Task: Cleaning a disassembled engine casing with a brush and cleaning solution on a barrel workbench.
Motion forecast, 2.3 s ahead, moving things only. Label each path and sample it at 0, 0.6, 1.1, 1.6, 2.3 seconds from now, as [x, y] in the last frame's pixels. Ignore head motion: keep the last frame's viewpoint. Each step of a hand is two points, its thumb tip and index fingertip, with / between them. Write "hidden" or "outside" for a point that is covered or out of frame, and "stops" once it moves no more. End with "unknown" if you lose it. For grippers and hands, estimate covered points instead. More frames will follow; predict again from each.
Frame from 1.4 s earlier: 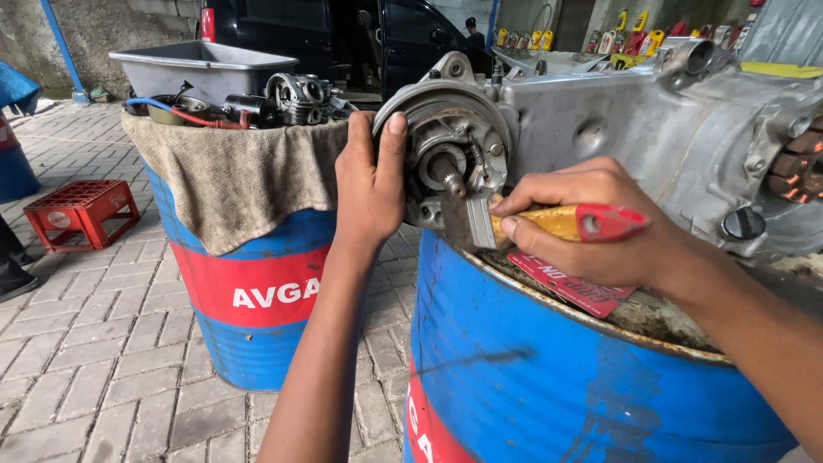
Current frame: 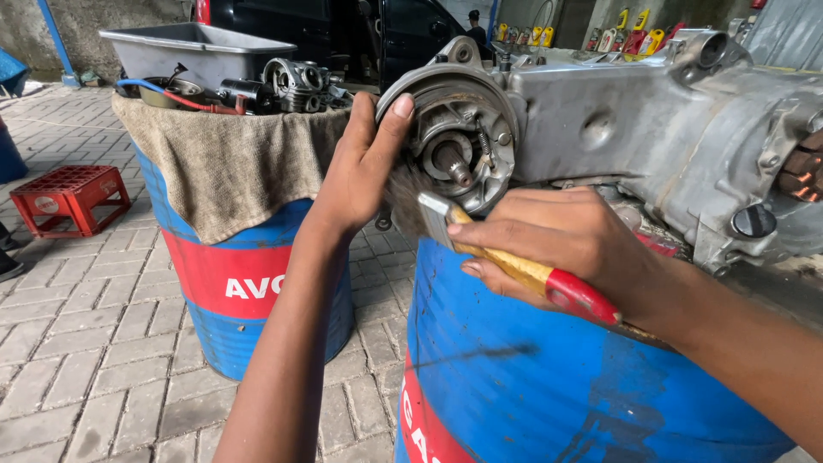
paintbrush with yellow and red handle: [507, 261] [514, 241] [517, 252] [501, 238] [518, 252]
right hand: [467, 255]/[461, 239] [473, 237]/[475, 221] [473, 237]/[473, 226] [469, 247]/[466, 224] [475, 239]/[475, 231]

